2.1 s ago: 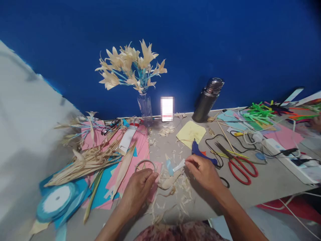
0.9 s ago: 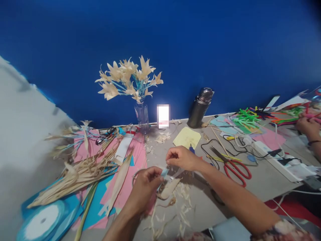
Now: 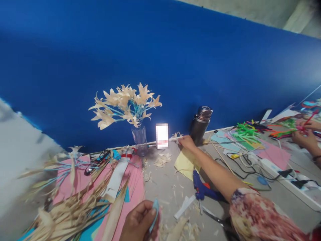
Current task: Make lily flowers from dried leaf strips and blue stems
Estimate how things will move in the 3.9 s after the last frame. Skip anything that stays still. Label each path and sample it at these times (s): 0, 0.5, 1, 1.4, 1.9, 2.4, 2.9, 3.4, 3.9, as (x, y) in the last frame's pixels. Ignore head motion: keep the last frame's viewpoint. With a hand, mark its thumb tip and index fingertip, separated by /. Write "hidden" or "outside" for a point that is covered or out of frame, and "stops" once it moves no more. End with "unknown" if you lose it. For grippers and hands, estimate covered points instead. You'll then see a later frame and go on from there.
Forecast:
small light blue ribbon piece: (152, 216) (151, 223) (154, 236) outside (165, 238) (167, 236) outside outside outside
small dried-leaf lily on wire stem: (177, 137) (184, 143) (171, 197) (178, 208) (190, 210) (187, 210) (195, 211) outside outside
right hand: (177, 137)/(178, 140) (177, 152)/(178, 157) (168, 216)/(172, 215) (168, 231)/(171, 222) (168, 229)/(169, 227) (169, 232)/(170, 229) (173, 229)/(175, 227) outside outside

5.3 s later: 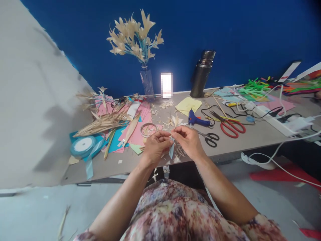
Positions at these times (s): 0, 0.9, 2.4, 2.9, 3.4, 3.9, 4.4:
small light blue ribbon piece: (172, 147) (167, 136) (163, 128) (163, 129) (165, 128) (160, 124) (179, 100)
small dried-leaf lily on wire stem: (176, 123) (169, 121) (164, 118) (163, 119) (165, 118) (160, 113) (179, 92)
left hand: (176, 141)/(169, 137) (160, 130)/(157, 133) (163, 131)/(158, 128) (164, 131)/(161, 129) (165, 126)/(162, 125) (162, 122)/(159, 121) (180, 99)/(176, 96)
right hand: (171, 132)/(171, 135) (171, 139)/(171, 143) (162, 127)/(163, 129) (162, 125)/(165, 128) (163, 124)/(165, 128) (192, 122)/(191, 118) (194, 122)/(195, 120)

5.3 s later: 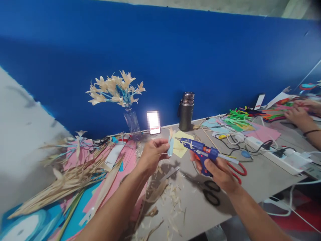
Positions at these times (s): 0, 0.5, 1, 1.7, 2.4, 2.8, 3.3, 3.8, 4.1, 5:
small light blue ribbon piece: (171, 147) (170, 149) (171, 150) (170, 151) (171, 152) (168, 149) (171, 150) (175, 153) (176, 154) (175, 156)
small dried-leaf lily on wire stem: (172, 134) (171, 135) (172, 137) (172, 137) (174, 137) (171, 137) (174, 136) (178, 140) (180, 139) (177, 142)
blue hot glue gun: (200, 151) (197, 154) (197, 155) (197, 155) (197, 154) (203, 154) (183, 157) (178, 162) stops
left hand: (174, 144)/(171, 144) (175, 147)/(175, 147) (177, 150)/(177, 150) (174, 149)/(172, 146) (173, 151)/(171, 144) (170, 148)/(168, 142) (174, 149)/(171, 146) (178, 151)/(175, 146) (176, 150)/(177, 146) (177, 150)/(178, 152)
right hand: (204, 159)/(193, 158) (199, 164)/(190, 163) (200, 164)/(190, 162) (200, 164)/(191, 163) (202, 162)/(190, 162) (205, 160)/(194, 159) (187, 159)/(185, 155) (182, 148)/(179, 147) (181, 145)/(178, 148) (178, 147)/(181, 151)

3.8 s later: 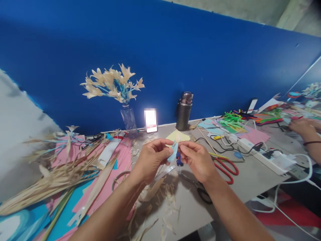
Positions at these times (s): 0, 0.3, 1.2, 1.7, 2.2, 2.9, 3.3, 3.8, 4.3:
left hand: (177, 149)/(174, 145) (175, 149)/(175, 144) (175, 149)/(177, 150) (170, 151)/(170, 156) (172, 150)/(172, 153) (173, 150)/(173, 155) (174, 152)/(175, 156) (175, 152)/(174, 158) (179, 153)/(178, 157)
right hand: (180, 147)/(177, 146) (180, 144)/(176, 147) (177, 146)/(179, 150) (174, 148)/(174, 152) (177, 146)/(175, 153) (176, 151)/(176, 154) (178, 151)/(176, 154) (177, 150)/(176, 154) (180, 148)/(179, 155)

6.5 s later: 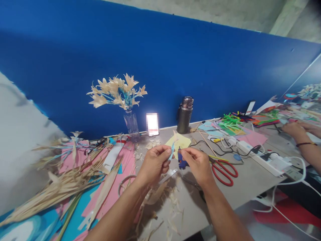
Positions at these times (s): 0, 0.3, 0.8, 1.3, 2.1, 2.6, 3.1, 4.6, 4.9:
small light blue ribbon piece: (172, 151) (170, 151) (175, 153) (172, 152) (166, 148) (169, 141) (173, 144) stops
small dried-leaf lily on wire stem: (176, 139) (176, 140) (179, 141) (176, 141) (169, 140) (173, 135) (178, 138) stops
blue hot glue gun: (182, 160) (182, 160) (182, 160) (182, 160) (185, 158) (204, 151) (195, 157) stops
left hand: (176, 148)/(171, 153) (173, 148)/(172, 148) (175, 150)/(174, 151) (172, 150)/(172, 152) (167, 145)/(166, 146) (169, 142)/(169, 144) (168, 146)/(171, 149) stops
right hand: (182, 151)/(178, 154) (186, 157)/(183, 158) (179, 147)/(178, 151) (182, 152)/(180, 156) (192, 163)/(190, 158) (205, 157)/(197, 158) (198, 169)/(191, 166) (197, 168)/(193, 166) (197, 165)/(193, 166)

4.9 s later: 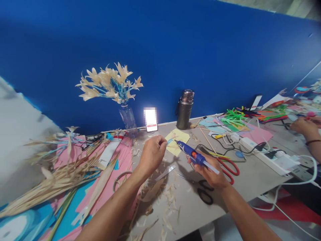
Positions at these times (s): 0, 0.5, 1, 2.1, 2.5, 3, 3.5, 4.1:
small light blue ribbon piece: (170, 142) (170, 141) (174, 140) (171, 143) (173, 144) (176, 145) (177, 148) (180, 147)
small dried-leaf lily on wire stem: (175, 136) (176, 135) (178, 134) (177, 135) (178, 136) (181, 137) (185, 135) (187, 137)
blue hot glue gun: (193, 155) (184, 155) (177, 159) stops
left hand: (165, 143)/(168, 147) (168, 142)/(168, 146) (172, 142)/(172, 145) (166, 143)/(168, 148) (170, 144)/(170, 149) (181, 146)/(175, 149) (179, 147)/(175, 149) (183, 149)/(179, 147)
right hand: (194, 163)/(190, 163) (184, 161)/(182, 155) (178, 143)/(176, 143) (172, 142)/(171, 143) (173, 141)/(173, 146) (177, 142)/(176, 144) (181, 140)/(181, 141) (184, 139)/(186, 144)

